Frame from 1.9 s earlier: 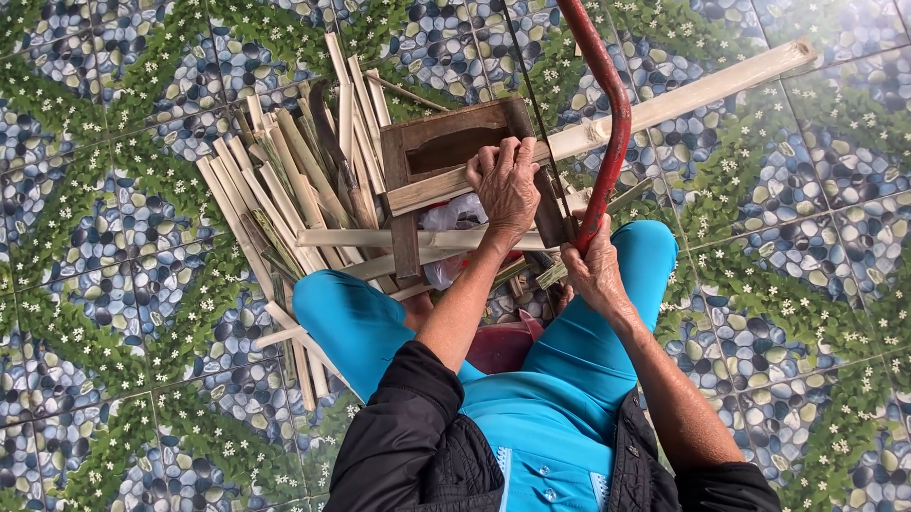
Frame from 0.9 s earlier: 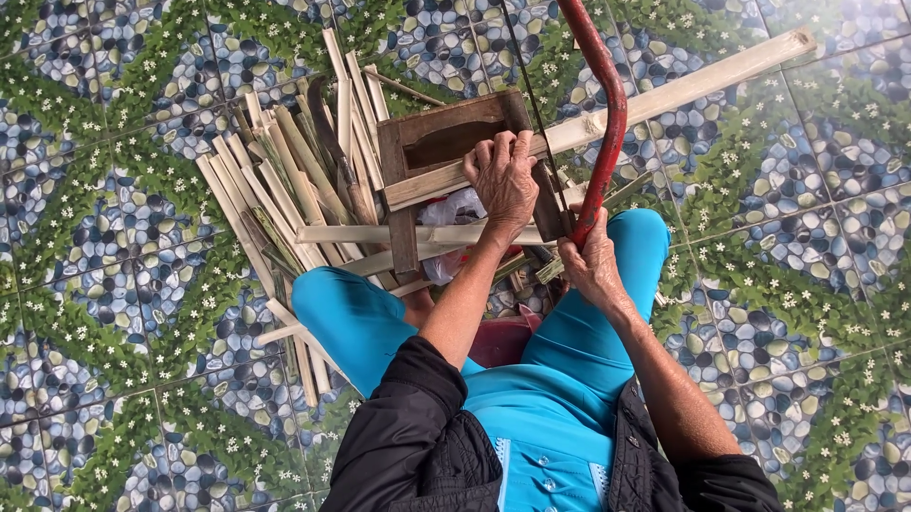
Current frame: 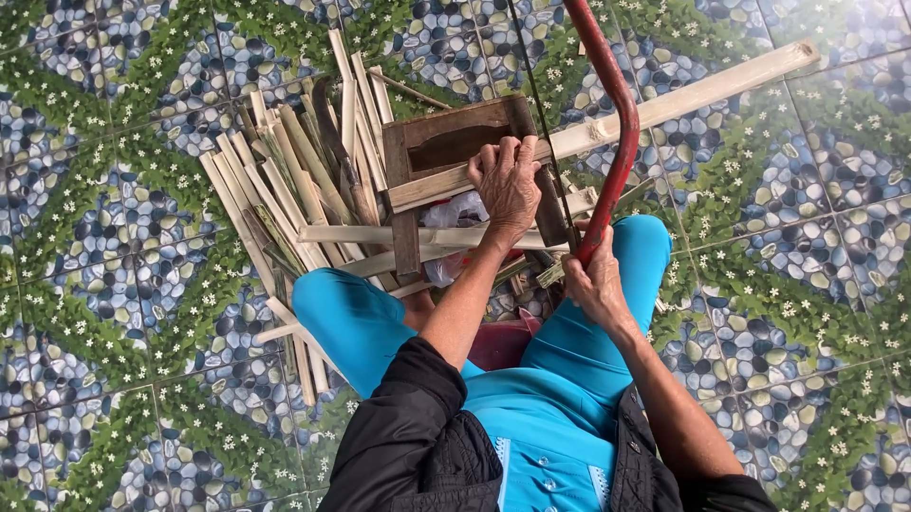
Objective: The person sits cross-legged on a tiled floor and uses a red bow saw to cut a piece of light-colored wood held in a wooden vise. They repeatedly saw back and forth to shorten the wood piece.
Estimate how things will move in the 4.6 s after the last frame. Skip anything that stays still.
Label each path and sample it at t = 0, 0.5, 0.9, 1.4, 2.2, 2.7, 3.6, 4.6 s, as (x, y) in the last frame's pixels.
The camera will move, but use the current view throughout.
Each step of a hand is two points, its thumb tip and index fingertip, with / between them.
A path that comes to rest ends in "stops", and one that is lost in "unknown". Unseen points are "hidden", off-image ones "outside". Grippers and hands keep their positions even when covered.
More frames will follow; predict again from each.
red bow saw: (612, 80) (641, 155) (612, 82) (641, 155) (641, 175) (644, 172) (643, 164) (624, 130)
right hand: (568, 263)/(576, 229) (590, 352)/(602, 317) (569, 261)/(578, 230) (596, 345)/(603, 315) (603, 368)/(611, 336) (609, 369)/(615, 334) (598, 361)/(605, 324) (586, 313)/(594, 279)

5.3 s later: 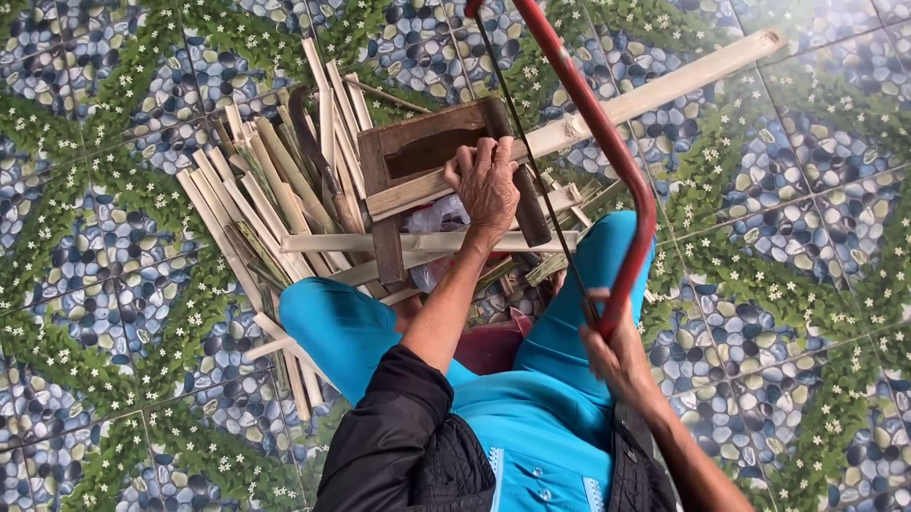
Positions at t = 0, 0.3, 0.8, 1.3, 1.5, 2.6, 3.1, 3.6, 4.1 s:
red bow saw: (609, 142) (586, 81) (580, 77) (609, 141) (584, 73) (618, 167) (597, 93) (585, 67) (617, 161)
right hand: (581, 321)/(587, 289) (557, 267)/(561, 234) (557, 265)/(566, 236) (578, 319)/(585, 289) (553, 256)/(561, 225) (586, 348)/(594, 317) (563, 282)/(568, 251) (555, 254)/(562, 223) (586, 341)/(593, 311)

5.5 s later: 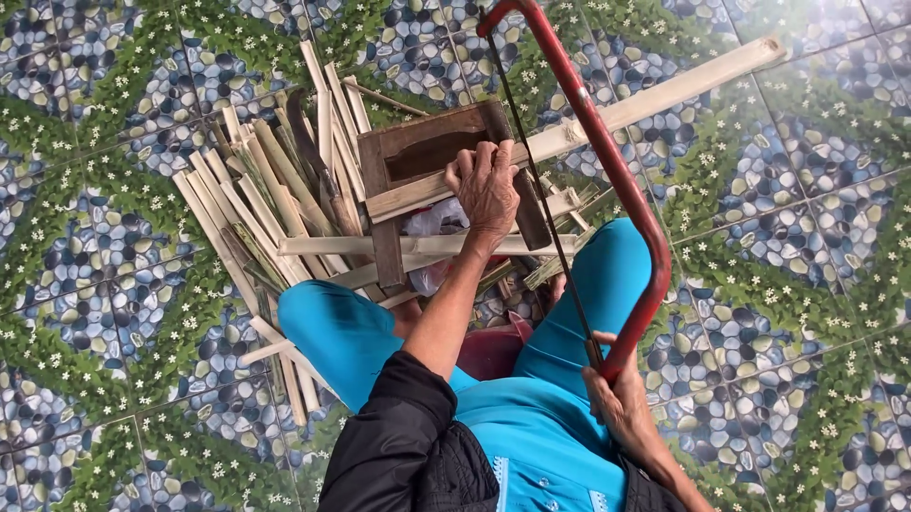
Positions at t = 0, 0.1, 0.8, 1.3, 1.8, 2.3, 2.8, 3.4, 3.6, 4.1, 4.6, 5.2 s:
red bow saw: (621, 176) (615, 161) (625, 178) (604, 108) (587, 79) (627, 181) (596, 99) (589, 109) (577, 82) (607, 163) (605, 123) (574, 76)
right hand: (587, 362)/(592, 330) (582, 344)/(589, 313) (586, 360)/(594, 324) (565, 296)/(571, 265) (553, 256)/(560, 225) (590, 369)/(599, 333) (559, 283)/(565, 247) (560, 291)/(574, 262) (547, 259)/(557, 227) (581, 348)/(591, 315) (570, 305)/(579, 272) (549, 257)/(556, 220)

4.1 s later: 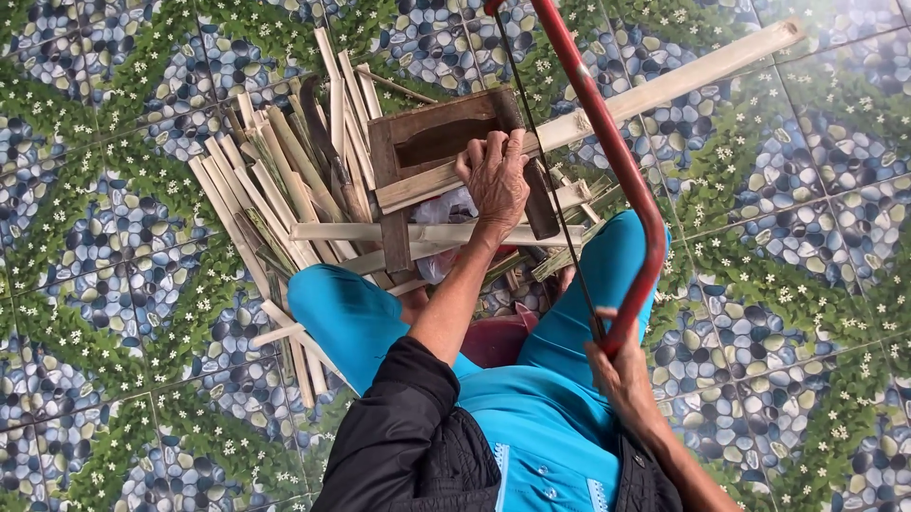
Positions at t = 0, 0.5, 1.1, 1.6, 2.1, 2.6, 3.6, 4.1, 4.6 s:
red bow saw: (619, 154) (618, 112) (588, 64) (636, 178) (604, 88) (610, 120) (589, 72) (619, 141) (621, 137)
right hand: (588, 340)/(599, 307) (578, 296)/(587, 264) (557, 248)/(565, 211) (592, 369)/(605, 334) (562, 273)/(573, 238) (583, 301)/(595, 270) (562, 253)/(570, 220) (589, 321)/(599, 287) (584, 325)/(599, 290)

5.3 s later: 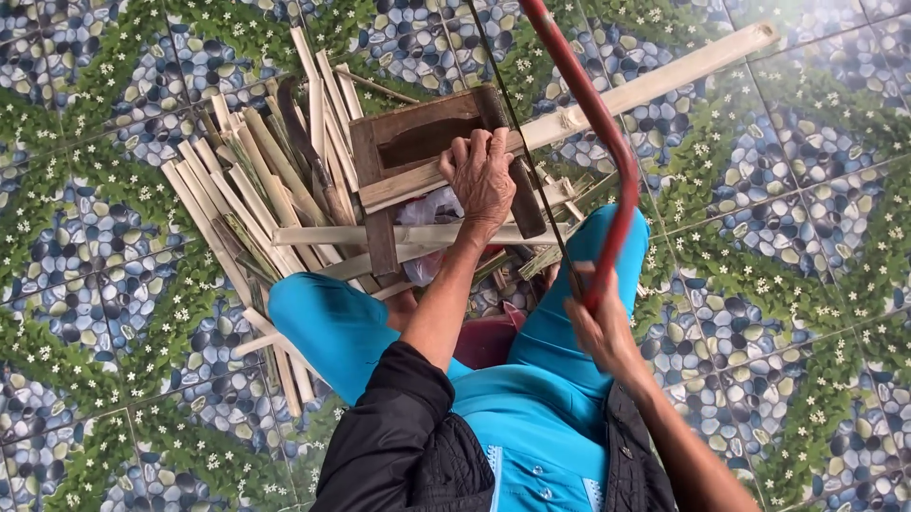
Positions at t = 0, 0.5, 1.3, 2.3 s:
red bow saw: (601, 119) (574, 58) (592, 65) (596, 73)
left hand: (510, 155)/(502, 135) (511, 158)/(505, 135) (523, 163)/(512, 137) (481, 172)/(485, 146)
right hand: (567, 303)/(577, 271) (545, 240)/(556, 206) (559, 240)/(563, 209) (562, 240)/(566, 207)

